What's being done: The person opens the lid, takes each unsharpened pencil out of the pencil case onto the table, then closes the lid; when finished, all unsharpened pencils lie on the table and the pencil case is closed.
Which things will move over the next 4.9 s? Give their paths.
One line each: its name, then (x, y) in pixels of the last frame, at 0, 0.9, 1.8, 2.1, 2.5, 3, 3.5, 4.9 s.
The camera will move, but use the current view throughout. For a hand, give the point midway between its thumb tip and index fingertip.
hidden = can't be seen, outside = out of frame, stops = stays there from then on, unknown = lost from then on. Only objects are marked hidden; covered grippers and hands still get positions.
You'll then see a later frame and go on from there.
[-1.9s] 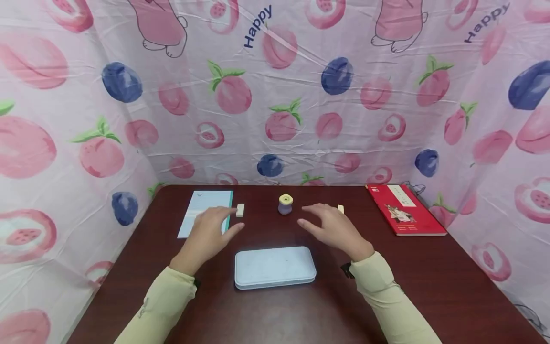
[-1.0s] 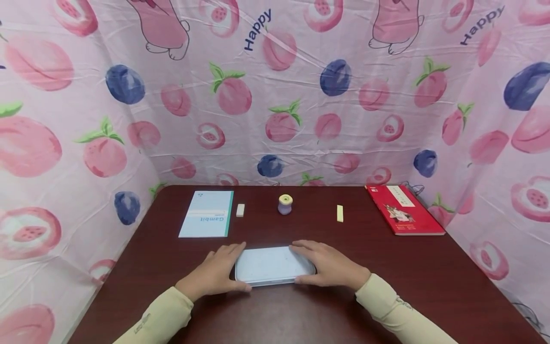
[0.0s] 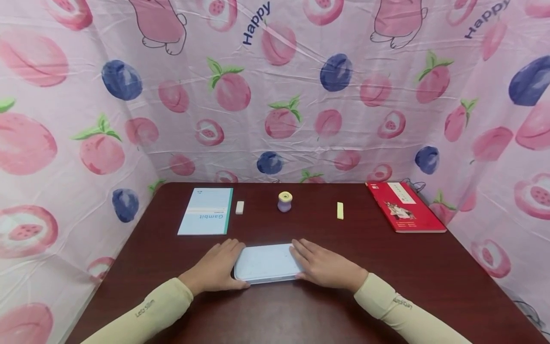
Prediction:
light blue pencil case: (273, 263) (275, 265) (275, 253) stops
left hand: (253, 265) (254, 266) (248, 252) (251, 255) (252, 262) stops
right hand: (298, 264) (300, 258) (304, 224) (300, 221) (299, 229) (304, 230) (309, 256) (309, 262)

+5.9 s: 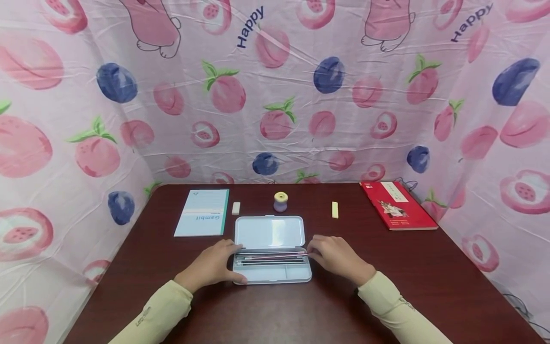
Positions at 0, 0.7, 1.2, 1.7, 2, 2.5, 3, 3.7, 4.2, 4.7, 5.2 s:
red pencil: (278, 254) (302, 253) (326, 252) (343, 252) (336, 247) (333, 246) (337, 248) stops
right hand: (313, 257) (336, 256) (359, 255) (375, 254) (370, 251) (364, 248) (358, 248) (303, 263) (302, 266) (299, 265) (300, 260)

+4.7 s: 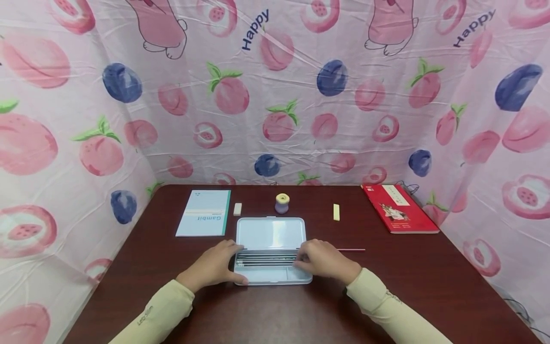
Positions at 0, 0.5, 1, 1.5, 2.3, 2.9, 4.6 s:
dark blue pencil: hidden hidden (271, 257) (271, 257) (277, 256) (292, 258) (344, 255)
right hand: (301, 266) (301, 262) (301, 261) (301, 262) (309, 258) (323, 259) (374, 258)

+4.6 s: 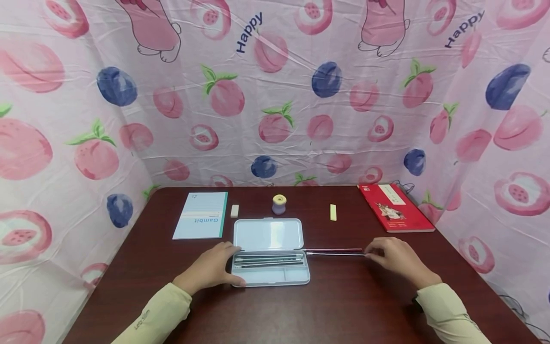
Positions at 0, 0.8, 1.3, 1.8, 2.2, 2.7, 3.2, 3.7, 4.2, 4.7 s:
right hand: (371, 258) (368, 261) (367, 262) (356, 255) (322, 256) (304, 263) (302, 261) stops

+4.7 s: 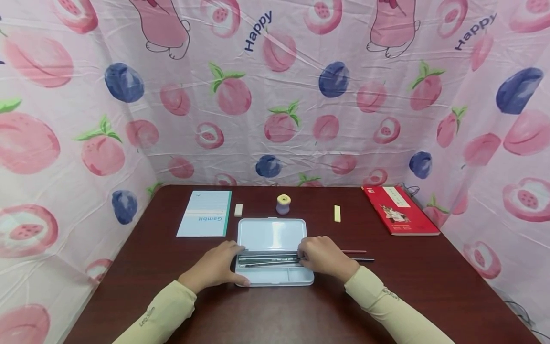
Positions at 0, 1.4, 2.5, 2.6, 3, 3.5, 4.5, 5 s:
black pencil: (274, 260) (293, 257) (335, 260) (337, 260) (345, 261) (346, 266) (345, 266) (372, 268)
right hand: (304, 260) (327, 259) (368, 265) (371, 266) (377, 268) (379, 270) (374, 270) (337, 263)

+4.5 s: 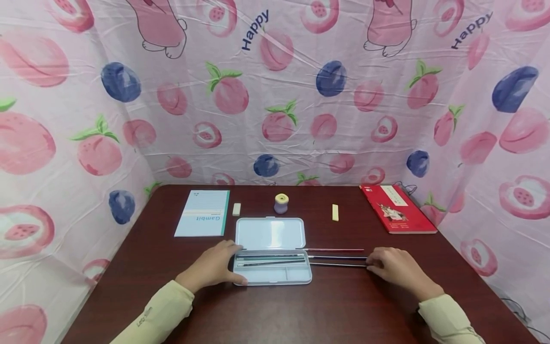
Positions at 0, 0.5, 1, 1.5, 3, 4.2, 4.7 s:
black pencil: (343, 265) (369, 266) stops
dark green pencil: (275, 263) (275, 263) (275, 263) (275, 263) (273, 261) (279, 260) (292, 260)
right hand: (372, 268) (335, 261) (309, 262) (305, 260) (304, 257) (315, 259) (327, 261)

